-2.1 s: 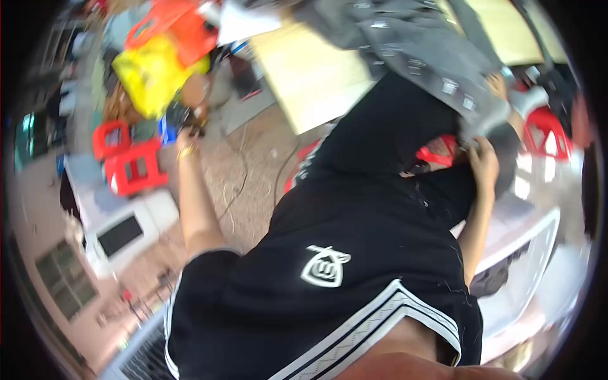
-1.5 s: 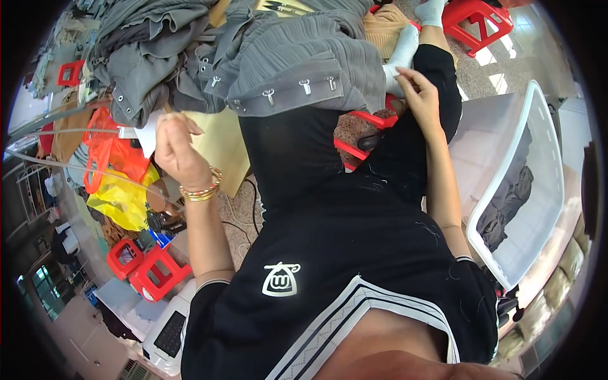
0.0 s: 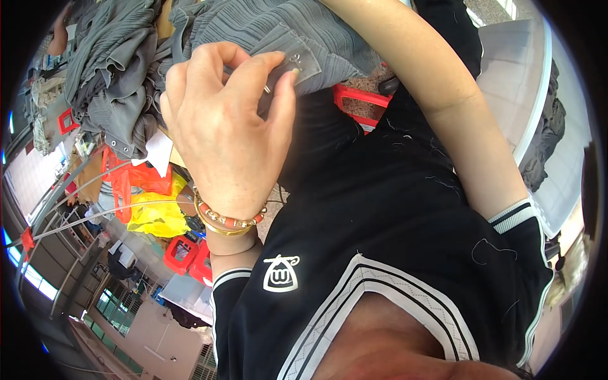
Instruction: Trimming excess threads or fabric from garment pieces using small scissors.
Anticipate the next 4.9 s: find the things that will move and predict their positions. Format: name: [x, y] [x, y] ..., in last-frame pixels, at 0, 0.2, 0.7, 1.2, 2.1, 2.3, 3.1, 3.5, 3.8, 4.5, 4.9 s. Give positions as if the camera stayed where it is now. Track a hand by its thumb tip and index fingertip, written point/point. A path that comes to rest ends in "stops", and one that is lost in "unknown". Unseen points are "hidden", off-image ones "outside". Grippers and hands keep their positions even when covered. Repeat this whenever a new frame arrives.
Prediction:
gray pleated garment with hooks: [285, 38] [290, 37] [297, 42] [279, 52] [283, 55] [266, 49] [278, 48] [281, 43] [288, 39] [297, 39] [298, 41]
small thread snips: hidden hidden [403, 9] [351, 50] [340, 59] [334, 60] [334, 53] [359, 43] [345, 39] [342, 50] [345, 56]
left hand: [280, 76]/[275, 55] [274, 78]/[270, 65] [267, 58]/[262, 54] [273, 94]/[270, 72] [257, 49]/[250, 47] [218, 61]/[220, 59] [252, 70]/[247, 62] [254, 53]/[251, 49] [267, 48]/[265, 44] [283, 49]/[278, 45] [282, 49]/[281, 45]
right hand: outside outside outside [355, 70]/[336, 45] [344, 80]/[328, 48] [339, 83]/[323, 49] [333, 73]/[320, 44] [367, 67]/[347, 26] [358, 61]/[330, 15] [361, 68]/[330, 33] [355, 71]/[326, 43]

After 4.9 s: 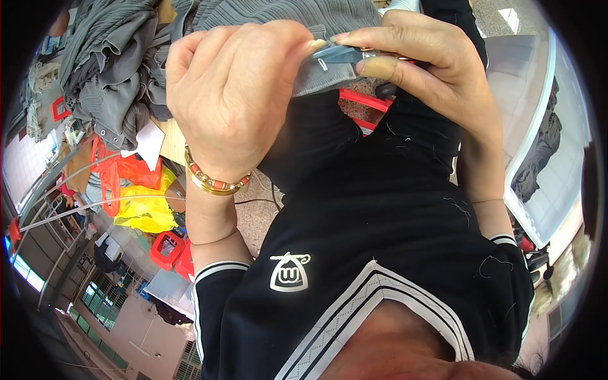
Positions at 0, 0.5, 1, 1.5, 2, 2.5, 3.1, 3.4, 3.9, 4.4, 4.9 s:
gray pleated garment with hooks: [313, 33] [302, 46] [302, 27] [291, 29] [289, 34] [304, 41] [278, 68] [276, 70] [263, 80] [274, 77] [282, 61]
small thread snips: [361, 54] [404, 26] [395, 27] [354, 0] outside [515, 14] [390, 40] [381, 39] [340, 65] [336, 74] [366, 75]
left hand: [296, 40]/[296, 35] [279, 116]/[261, 47] [243, 15]/[260, 4] [229, 2]/outside outside [200, 71]/[227, 35] [195, 97]/[201, 71] [192, 100]/[194, 75] [233, 107]/[223, 86] [258, 105]/[238, 95] [277, 109]/[243, 98]
right hand: [369, 71]/[341, 39] [436, 69]/[446, 40] [384, 54]/outside [346, 35]/outside [332, 5]/outside [463, 11]/[452, 1] [364, 55]/[368, 28] [368, 49]/[366, 7] [335, 88]/[329, 44] [332, 97]/[327, 60] [365, 99]/[357, 44]

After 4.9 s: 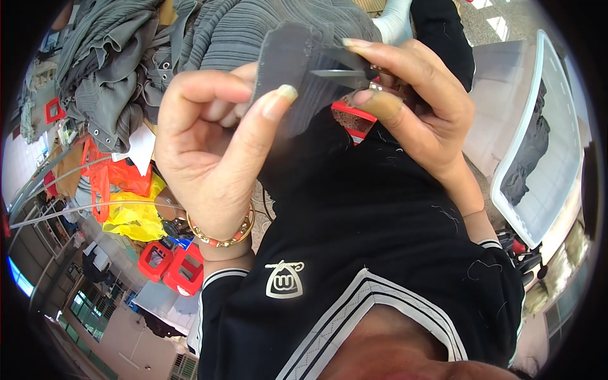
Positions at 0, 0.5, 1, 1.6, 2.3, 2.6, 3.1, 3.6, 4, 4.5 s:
gray pleated garment with hooks: [285, 57] [294, 54] [290, 59] [285, 65] [311, 28] [316, 20] [261, 44] [266, 51] [273, 59] [272, 69]
small thread snips: [361, 76] [352, 75] [353, 75] [357, 75] outside outside [327, 59] [323, 72] [320, 76] [340, 55]
left hand: [278, 103]/[247, 90] [284, 104]/[253, 92] [290, 101]/[251, 86] [231, 42]/[248, 33] [245, 92]/[236, 51] [230, 67]/[234, 52] [211, 78]/[214, 55] [220, 79]/[230, 51] [231, 82]/[242, 51] [230, 84]/[242, 51]
right hand: [359, 99]/[354, 46] [351, 101]/[342, 50] [356, 94]/[346, 55] [351, 101]/[345, 43] [414, 13]/[398, 9] [430, 4]/[416, 2] [333, 78]/[310, 30] [334, 95]/[306, 49] [331, 97]/[298, 54] [341, 80]/[317, 40]

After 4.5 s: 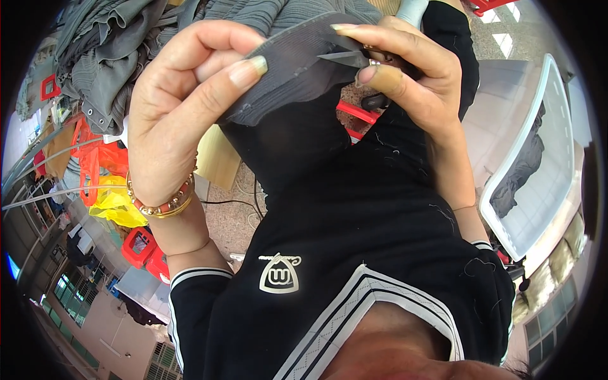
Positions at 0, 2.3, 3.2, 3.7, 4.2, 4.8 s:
gray pleated garment with hooks: [290, 62] [266, 31] [277, 26] [273, 36] [289, 41] [287, 42]
small thread snips: [359, 57] [386, 28] [356, 43] [350, 43] [355, 53] [350, 51]
left hand: [247, 73]/[261, 40] [236, 70]/[222, 22] [210, 39]/[239, 16] [212, 30]/[249, 5] [235, 8]/outside [256, 5]/outside
right hand: [356, 82]/[338, 39] [366, 52]/[386, 11] [352, 69]/[354, 24] [346, 74]/[349, 24] [348, 82]/[351, 32] [344, 74]/[347, 41]

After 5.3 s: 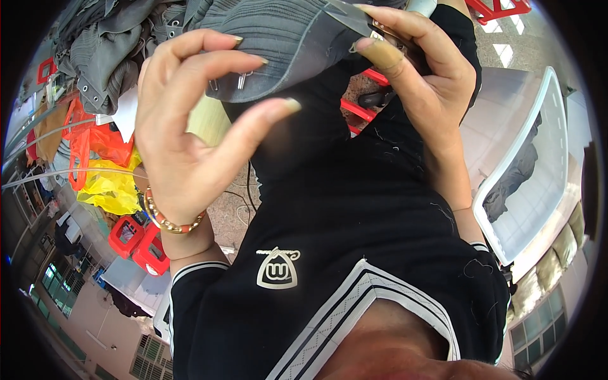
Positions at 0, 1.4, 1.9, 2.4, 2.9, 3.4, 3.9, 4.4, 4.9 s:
gray pleated garment with hooks: [285, 43] [327, 8] [325, 24] [329, 24] [309, 29] [308, 16] outside [320, 3] outside
small thread snips: [369, 27] [393, 37] [394, 43] [397, 44] [390, 44] [360, 55] [368, 33] [362, 36] [384, 32]
left hand: [258, 94]/[248, 60] outside outside outside [247, 64]/[252, 35] [241, 34]/[254, 23] [256, 0]/outside [277, 1]/outside outside
right hand: [364, 47]/[364, 14] [380, 64]/[396, 11] [384, 70]/[393, 25] [386, 65]/[395, 30] [375, 69]/[384, 27] [349, 79]/[356, 38] [361, 67]/[368, 7] [369, 67]/[364, 18] [380, 57]/[378, 11]

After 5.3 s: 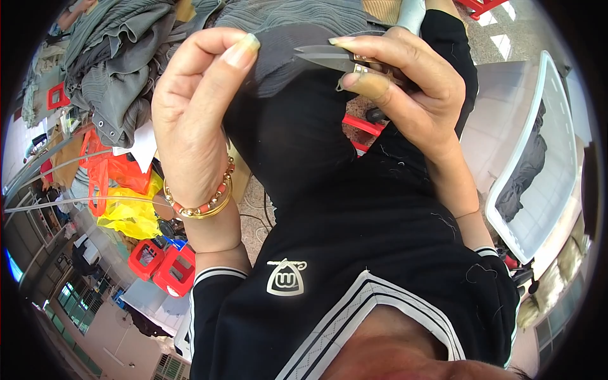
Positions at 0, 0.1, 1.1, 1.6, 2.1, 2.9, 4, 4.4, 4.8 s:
gray pleated garment with hooks: [290, 43] [288, 43] [283, 42] [283, 48] [266, 56] [247, 70] [255, 83] [273, 69] [231, 43]
small thread snips: [350, 62] [350, 63] [348, 63] [344, 60] [342, 53] [299, 82] [303, 93] [302, 87] [343, 54]
left hand: [238, 47]/[248, 34] [240, 49]/[250, 36] [236, 60]/[238, 40] [239, 61]/[242, 36] [221, 96]/[213, 71] [196, 89]/[212, 67] [216, 80]/[231, 42] [238, 65]/[257, 33] [161, 117]/[165, 89]
right hand: [348, 86]/[341, 48] [347, 87]/[340, 50] [345, 92]/[342, 46] [344, 87]/[333, 43] [336, 81]/[331, 40] [305, 109]/[285, 63] [318, 118]/[291, 77] [314, 110]/[290, 80] [334, 77]/[324, 29]

